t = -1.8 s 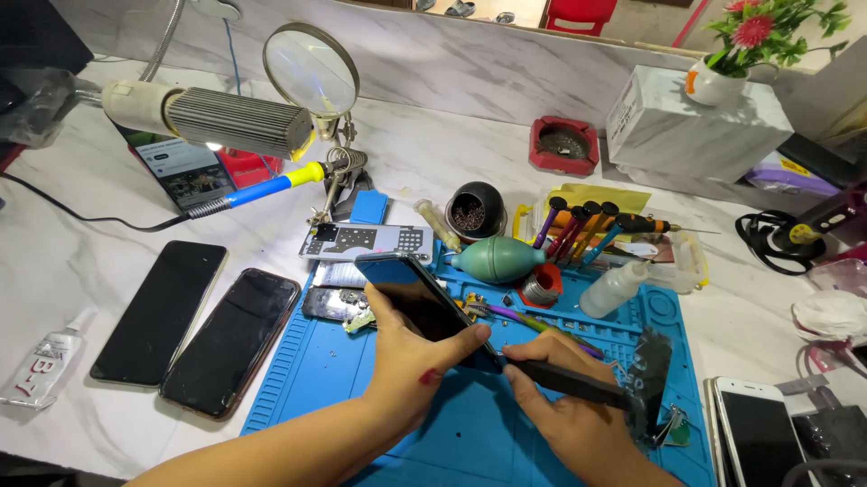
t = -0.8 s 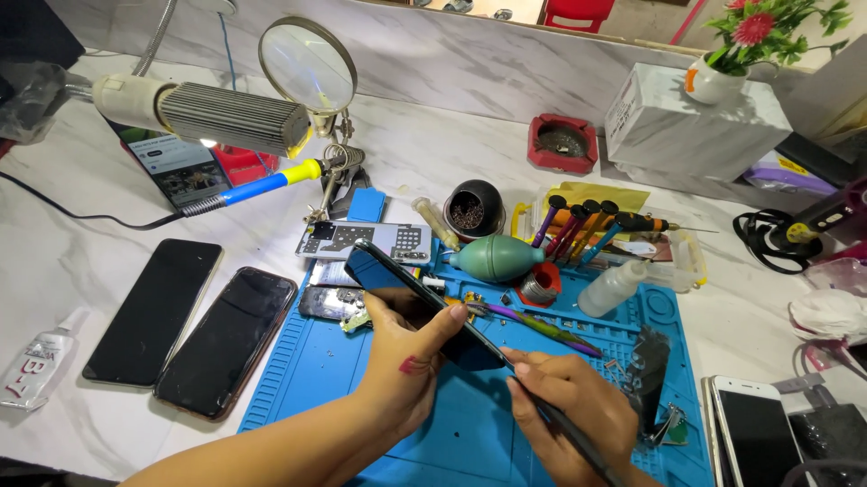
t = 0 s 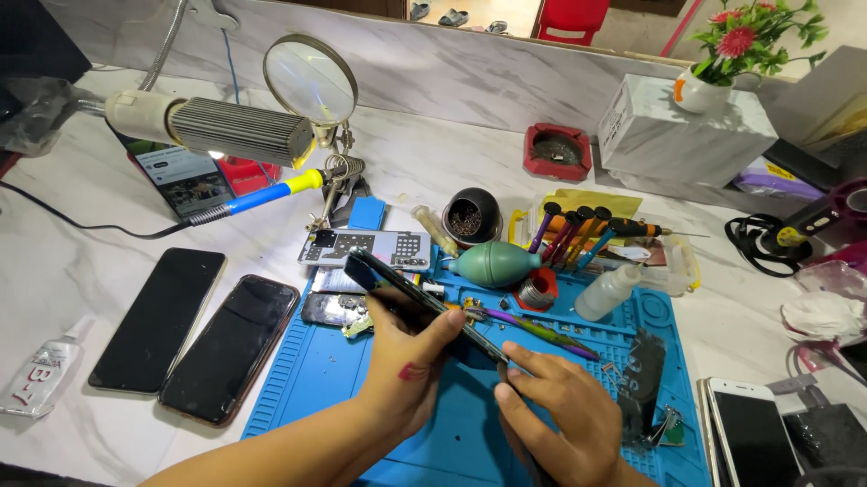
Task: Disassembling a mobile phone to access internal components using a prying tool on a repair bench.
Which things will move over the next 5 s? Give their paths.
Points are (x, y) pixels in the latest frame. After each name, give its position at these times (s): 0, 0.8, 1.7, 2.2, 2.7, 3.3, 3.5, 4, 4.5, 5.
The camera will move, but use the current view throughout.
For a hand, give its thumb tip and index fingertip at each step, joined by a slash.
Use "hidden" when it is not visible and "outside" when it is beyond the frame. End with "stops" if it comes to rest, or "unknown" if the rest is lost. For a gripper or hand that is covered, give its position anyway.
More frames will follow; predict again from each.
black smartphone with loose frame: (425, 310) (478, 331) (527, 356) (519, 387) (526, 370) (525, 377) (524, 373) (516, 366) (505, 352) (515, 360)
black-handled prying knife: (526, 446) (577, 442) (645, 422) (628, 446) (623, 443) (684, 434) (662, 433) (642, 443) (610, 449) (686, 402)
left hand: (457, 312)/(413, 280) (461, 330)/(482, 314) (465, 348)/(483, 311) (509, 384)/(505, 372) (498, 370)/(494, 359) (503, 381)/(493, 366) (502, 376)/(494, 363) (496, 371)/(493, 360) (484, 353)/(479, 339) (487, 360)/(483, 349)
right hand: (498, 407)/(495, 392) (524, 405)/(523, 383) (565, 376)/(570, 361) (556, 415)/(557, 392) (554, 408)/(555, 389) (593, 402)/(614, 385) (602, 406)/(620, 386) (581, 414)/(596, 397) (555, 405)/(573, 385) (589, 375)/(603, 366)

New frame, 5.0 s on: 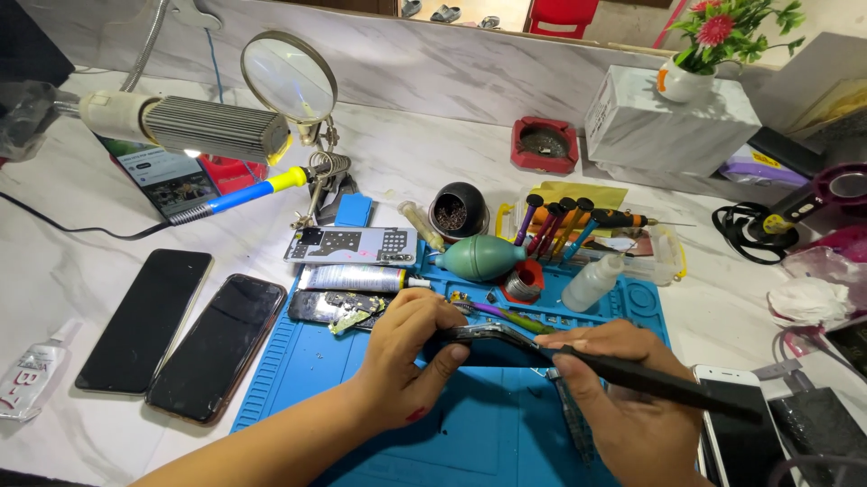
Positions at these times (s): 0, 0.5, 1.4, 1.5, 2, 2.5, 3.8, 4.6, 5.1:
black-handled prying knife: (656, 383) (657, 385) (647, 396) (645, 417) (637, 422) (643, 389) (575, 433) (636, 423) (650, 398)
left hand: (462, 347)/(460, 337) (451, 333)/(452, 321) (451, 341)/(457, 330) (450, 341)/(456, 329) (454, 339)/(455, 329) (474, 353)/(455, 332) (475, 357)/(458, 341) (482, 371)/(459, 335) (489, 371)/(451, 334)
right hand: (563, 359)/(576, 350) (567, 366)/(583, 345) (557, 376)/(574, 356) (552, 382)/(563, 360) (549, 379)/(564, 359) (560, 379)/(579, 362) (534, 408)/(551, 387) (541, 382)/(565, 381) (567, 382)/(589, 368)

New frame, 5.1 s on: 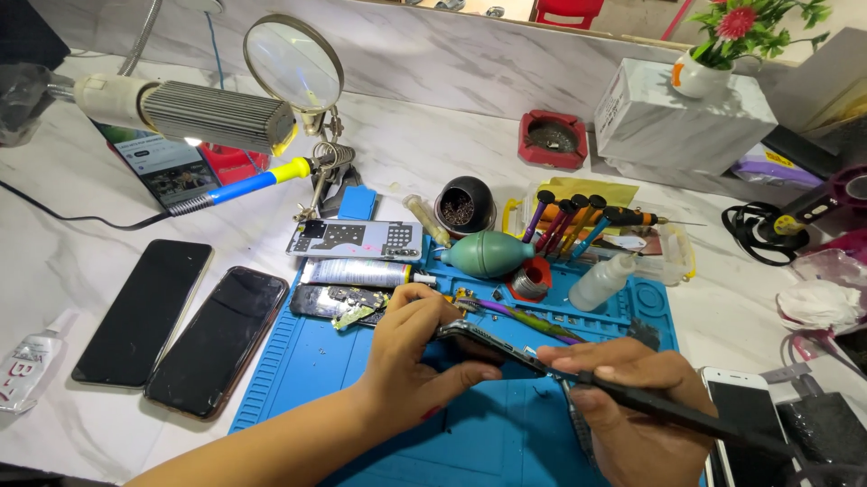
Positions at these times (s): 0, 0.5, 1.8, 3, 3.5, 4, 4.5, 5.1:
black smartphone with loose frame: (485, 350) (481, 350) (482, 363) (476, 350) (446, 339) (466, 343) (473, 346) (475, 345)
black-handled prying knife: (669, 410) (629, 431) (570, 438) (638, 413) (584, 395) (576, 388) (581, 393) (583, 394)
lavender phone back cover: (355, 239) (355, 239) (355, 239) (355, 239) (355, 239) (355, 239) (359, 240) (357, 216)
left hand: (498, 375)/(459, 336) (498, 377)/(454, 332) (507, 391)/(463, 349) (481, 358)/(463, 323) (462, 327)/(440, 301) (429, 324)/(455, 301) (312, 243)/(317, 244) (298, 223)/(300, 222)
right hand: (581, 389)/(605, 376) (555, 398)/(581, 389) (536, 417)/(559, 407) (553, 384)/(572, 358) (508, 366)/(514, 349) (514, 360)/(479, 351) (515, 365)/(484, 352) (516, 365)/(485, 349)

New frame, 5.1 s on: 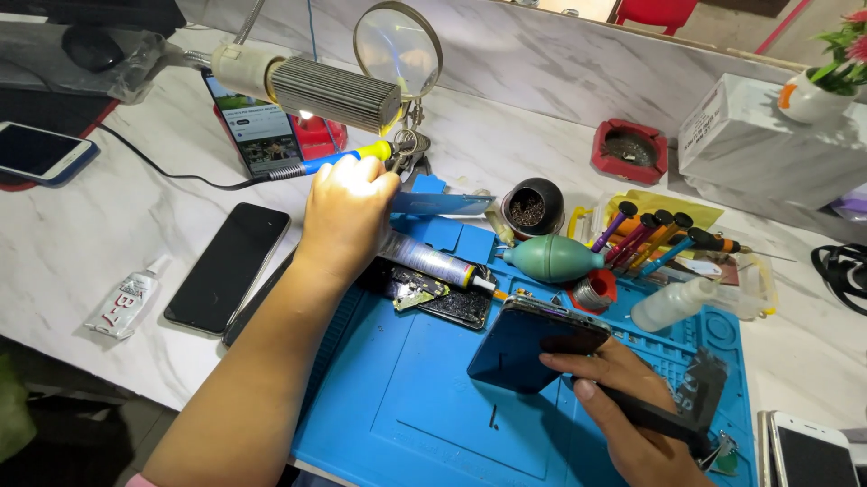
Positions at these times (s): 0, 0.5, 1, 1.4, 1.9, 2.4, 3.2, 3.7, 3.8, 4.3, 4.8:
black smartphone with loose frame: (534, 346) (533, 350) (539, 345) (536, 335) (535, 336) (528, 328) (523, 324) (512, 315) stops
black-handled prying knife: (645, 414) (645, 433) (725, 439) (673, 418) (668, 423) (652, 416) (650, 406) (643, 390) (644, 390) (643, 399) (639, 407)
lavender phone back cover: (428, 204) (442, 231) (434, 227) stops
left hand: (373, 204)/(377, 203) (479, 263)/(476, 241) (533, 317)/(536, 300) (520, 302)/(522, 292) (530, 312)/(518, 306) (514, 292)/(510, 287) (503, 282)/(500, 279) (489, 268)/(490, 261) stops
right hand: (576, 374)/(542, 353) (574, 386)/(535, 364) (685, 392)/(631, 362) (612, 368)/(620, 345) (601, 369)/(604, 344) (591, 366)/(584, 350) (588, 370)/(573, 352) (580, 363)/(571, 345) (581, 363)/(571, 345) (579, 366)/(570, 345) (573, 367)/(567, 348)

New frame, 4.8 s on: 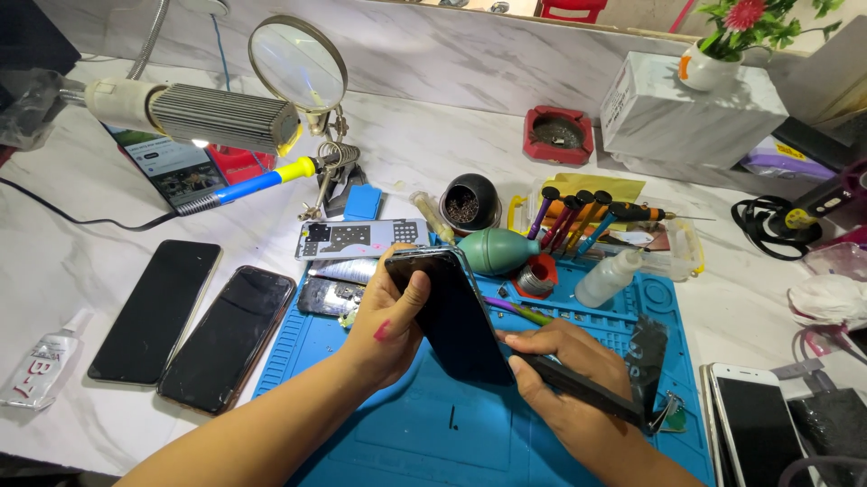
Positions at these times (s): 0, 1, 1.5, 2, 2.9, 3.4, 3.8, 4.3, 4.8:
black smartphone with loose frame: (451, 317) (447, 309) (448, 309) (435, 311) (424, 313) stops
black-handled prying knife: (577, 386) (560, 394) (551, 394) (552, 409) (546, 402) (556, 374) (563, 378) (555, 391) (549, 407)
left hand: (423, 276)/(426, 267) (415, 270)/(420, 259) (421, 276)/(423, 265) (431, 286)/(366, 226) (412, 268)/(383, 249) (408, 268)/(388, 244) (403, 260)/(383, 238) stops
right hand: (513, 357)/(505, 340) (513, 361)/(505, 345) (510, 362)/(505, 345) (497, 378)/(489, 355) (492, 377)/(481, 357) (494, 364)/(482, 346) (500, 364)/(493, 350) (494, 372)/(487, 358) (494, 378)/(488, 365)

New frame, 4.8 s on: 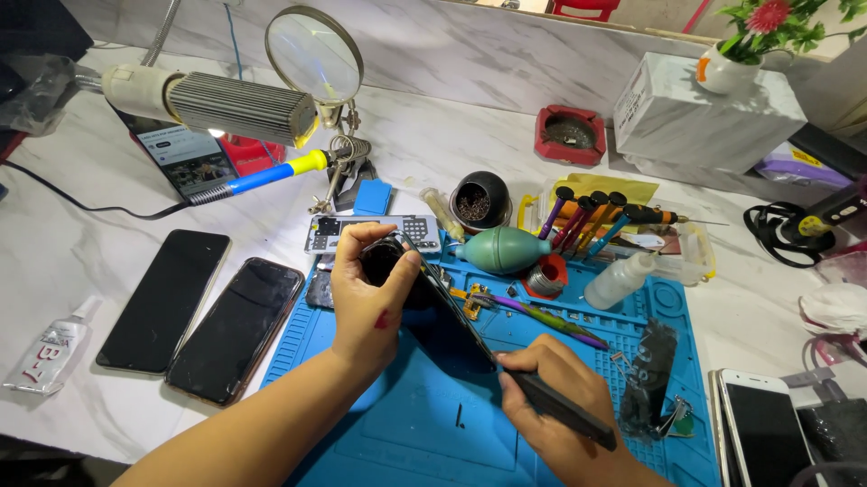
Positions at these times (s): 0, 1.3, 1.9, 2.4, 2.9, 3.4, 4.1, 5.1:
black-handled prying knife: (559, 407) (556, 421) (555, 429) (564, 409) (601, 405) (588, 427) (536, 426) (571, 425)
left hand: (414, 255)/(393, 235) (399, 250)/(384, 233) (449, 288)/(419, 223) (455, 292)/(417, 220) (424, 274)/(379, 218) (434, 277)/(379, 220) (437, 281)/(384, 232) (414, 274)/(372, 238)
right hand: (504, 376)/(498, 363) (495, 384)/(495, 383) (499, 394)/(493, 390) (503, 388)/(500, 382) (532, 380)/(543, 355) (516, 379)/(519, 369) (496, 368)/(495, 364) (514, 385)/(522, 372)

